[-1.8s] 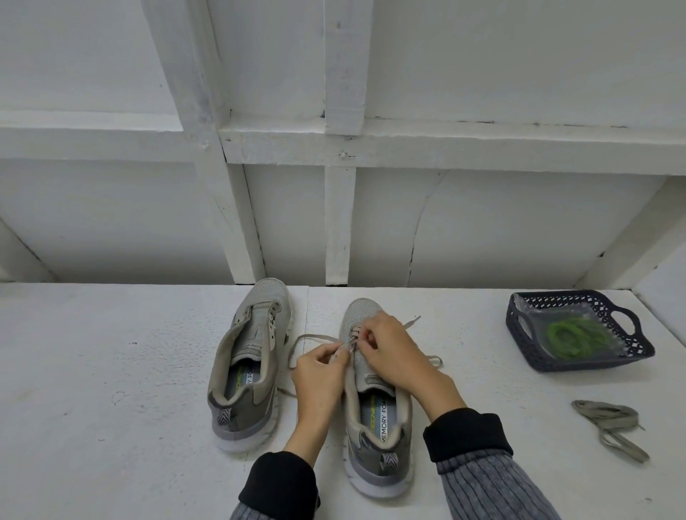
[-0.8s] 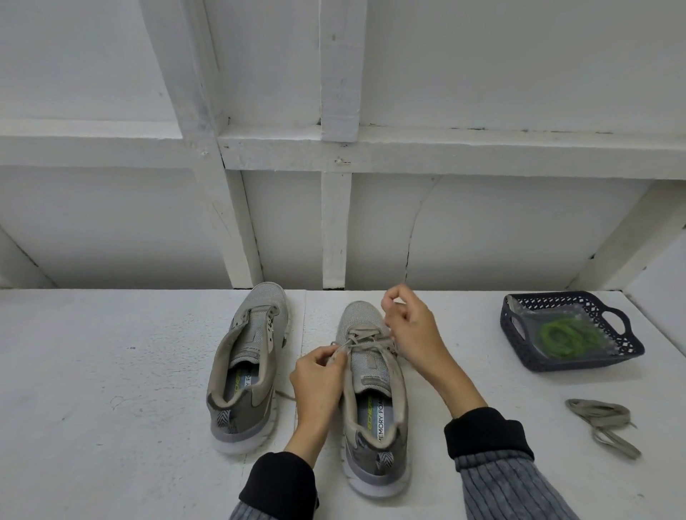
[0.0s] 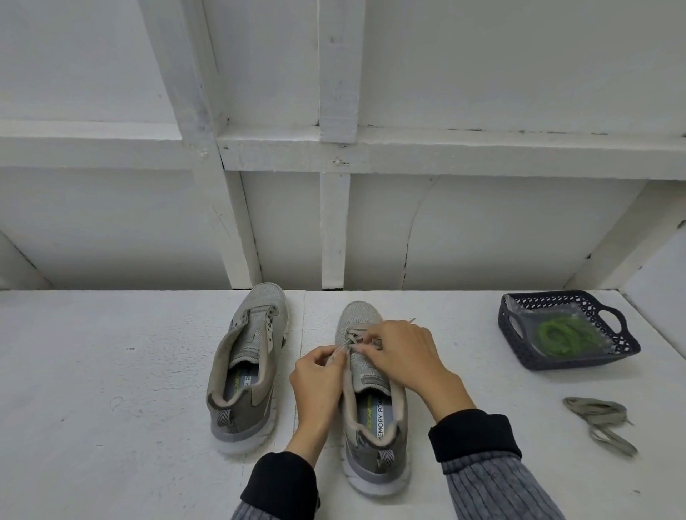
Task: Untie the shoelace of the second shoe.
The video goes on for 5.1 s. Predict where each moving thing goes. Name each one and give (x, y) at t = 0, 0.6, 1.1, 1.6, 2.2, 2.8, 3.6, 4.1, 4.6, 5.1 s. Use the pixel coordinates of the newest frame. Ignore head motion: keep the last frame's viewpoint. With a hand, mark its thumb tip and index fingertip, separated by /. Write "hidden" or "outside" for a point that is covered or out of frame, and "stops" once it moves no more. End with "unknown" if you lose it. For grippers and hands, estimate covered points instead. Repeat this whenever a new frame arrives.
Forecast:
grey shoelace: (361, 338) (384, 343) (379, 341) (370, 336) (387, 341) (380, 337) (364, 341) stops
left hand: (343, 348)/(345, 348) (344, 347)/(346, 348) (355, 339)/(354, 314) (323, 320)/(328, 327) (374, 338)/(376, 343) (368, 325)/(368, 333) (314, 305)/(318, 315) (339, 343)/(339, 350) (346, 340)/(348, 334) (343, 341)/(347, 352)
right hand: (355, 338)/(365, 338) (413, 333)/(409, 333) (392, 350)/(391, 366) (394, 350)/(388, 361) (389, 350)/(386, 356) (391, 351)/(387, 357) (389, 351)/(387, 362) (390, 351)/(391, 367) (382, 336)/(386, 339) (391, 338)/(391, 343)

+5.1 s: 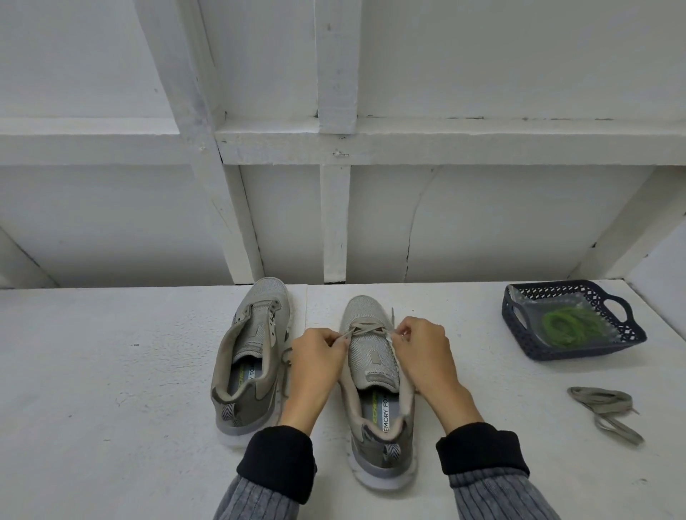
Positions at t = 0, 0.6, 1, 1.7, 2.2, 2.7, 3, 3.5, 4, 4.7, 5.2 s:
grey shoelace: (368, 329) (356, 332) (361, 331) (361, 332) (357, 332) (357, 327) (360, 331) (360, 328) (358, 330) (396, 333) (382, 332)
right hand: (394, 331)/(394, 335) (363, 328)/(362, 331) (387, 314)/(380, 306) (384, 296)/(380, 306) (363, 317)/(370, 321) (370, 304)/(371, 315) (374, 298)/(377, 308) (368, 309)/(368, 320) (352, 330)/(360, 324) (428, 303)/(425, 308) (377, 328)/(390, 317)

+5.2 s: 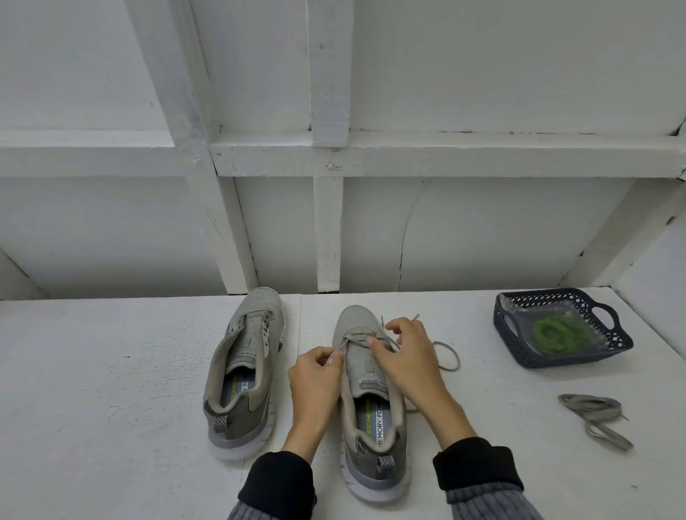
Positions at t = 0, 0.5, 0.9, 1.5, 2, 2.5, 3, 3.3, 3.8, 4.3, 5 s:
grey shoelace: (375, 341) (386, 341) (375, 340) (380, 340) (374, 335) (379, 339) (359, 343) (378, 338) (365, 335) (349, 334) (338, 336)
left hand: (340, 349)/(345, 354) (358, 343)/(365, 327) (335, 323)/(336, 329) (365, 338)/(366, 331) (351, 313)/(354, 321) (366, 339)/(366, 341) (330, 310)/(333, 318) (370, 338)/(370, 339) (331, 323)/(338, 332) (330, 344)/(324, 346) (318, 312)/(324, 319)
right hand: (370, 337)/(383, 326) (393, 346)/(399, 337) (382, 348)/(381, 346) (389, 348)/(387, 347) stops

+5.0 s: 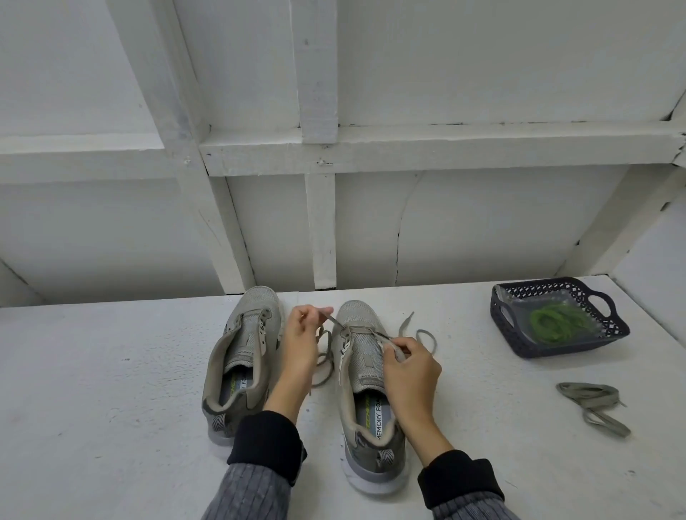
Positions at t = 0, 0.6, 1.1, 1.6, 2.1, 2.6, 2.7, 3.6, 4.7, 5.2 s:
grey sneaker: (369, 399) (368, 398) (368, 398) (368, 399) (370, 398) (369, 398) (369, 399) (369, 399) (422, 359) (432, 350)
grey shoelace: (334, 332) (353, 331) (350, 331) (318, 341) (342, 328) (350, 331) (350, 332) (339, 331) (314, 354) (305, 357)
left hand: (314, 309)/(320, 315) (335, 322)/(337, 329) (330, 319)/(332, 323) (283, 308)/(286, 309) (330, 312)/(334, 320) (345, 331)/(346, 331) (341, 331)/(345, 334) (327, 335)/(336, 329) (302, 304)/(312, 304) (290, 308)/(296, 311)
right hand: (389, 344)/(387, 341) (389, 344)/(387, 340) (390, 344)/(387, 342) (389, 343)/(387, 342) (389, 344)/(387, 343) (388, 343)/(385, 343) (388, 343)/(385, 343) (387, 343)/(386, 342) (431, 311)/(428, 312) (366, 317)/(359, 309)

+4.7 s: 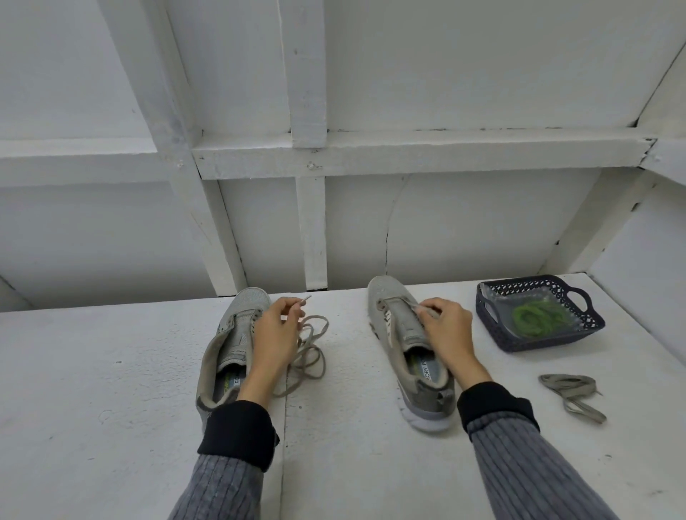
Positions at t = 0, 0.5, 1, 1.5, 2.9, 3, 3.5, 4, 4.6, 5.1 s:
grey shoelace: (307, 352) (298, 354) (320, 345) (325, 345) (346, 342) (342, 344) (339, 351) (316, 286) (339, 292) (365, 285)
left hand: (294, 303)/(304, 303) (283, 307)/(288, 310) (281, 308)/(288, 307) (306, 318)/(309, 322) (337, 318)/(340, 330) (336, 319)/(338, 330) (346, 318)/(349, 336) (278, 250)/(289, 268) (303, 225)/(314, 239) (309, 295)/(320, 309)
right hand: (418, 308)/(416, 310) (356, 314)/(350, 307) (354, 362)/(346, 361) (340, 341)/(340, 345) (357, 311)/(357, 303) (352, 314)/(350, 308) (354, 312)/(351, 313) (438, 298)/(433, 301) (332, 323)/(334, 278) (396, 264)/(379, 279)

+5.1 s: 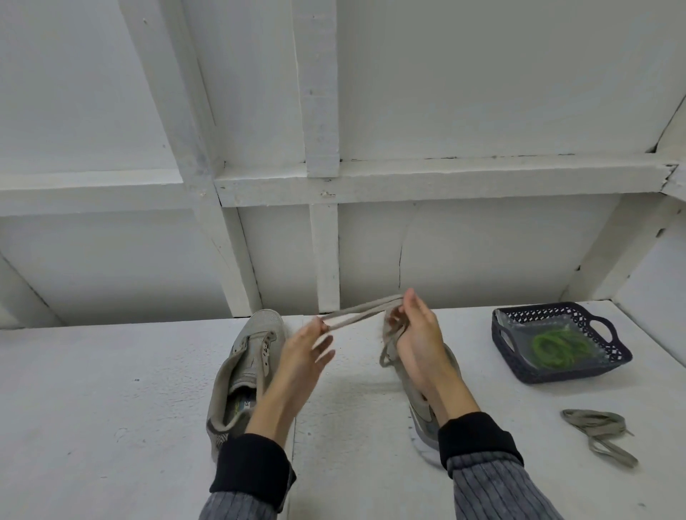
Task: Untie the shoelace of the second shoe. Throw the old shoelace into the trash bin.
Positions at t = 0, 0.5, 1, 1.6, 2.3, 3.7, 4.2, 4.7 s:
grey shoelace: (375, 311) (390, 335) (509, 338) (641, 423) (623, 469) outside outside outside
grey shoelace: (599, 431) (599, 431) (599, 431) (599, 431) (600, 459) outside outside outside
left hand: (320, 319)/(330, 334) (391, 342)/(386, 320) (465, 323)/(471, 356) (586, 424)/(586, 414) (567, 481)/(555, 464) outside outside outside
right hand: (406, 290)/(389, 305) (436, 282)/(430, 310) (528, 321)/(512, 340) (661, 433)/(646, 421) (620, 483)/(622, 467) outside outside outside

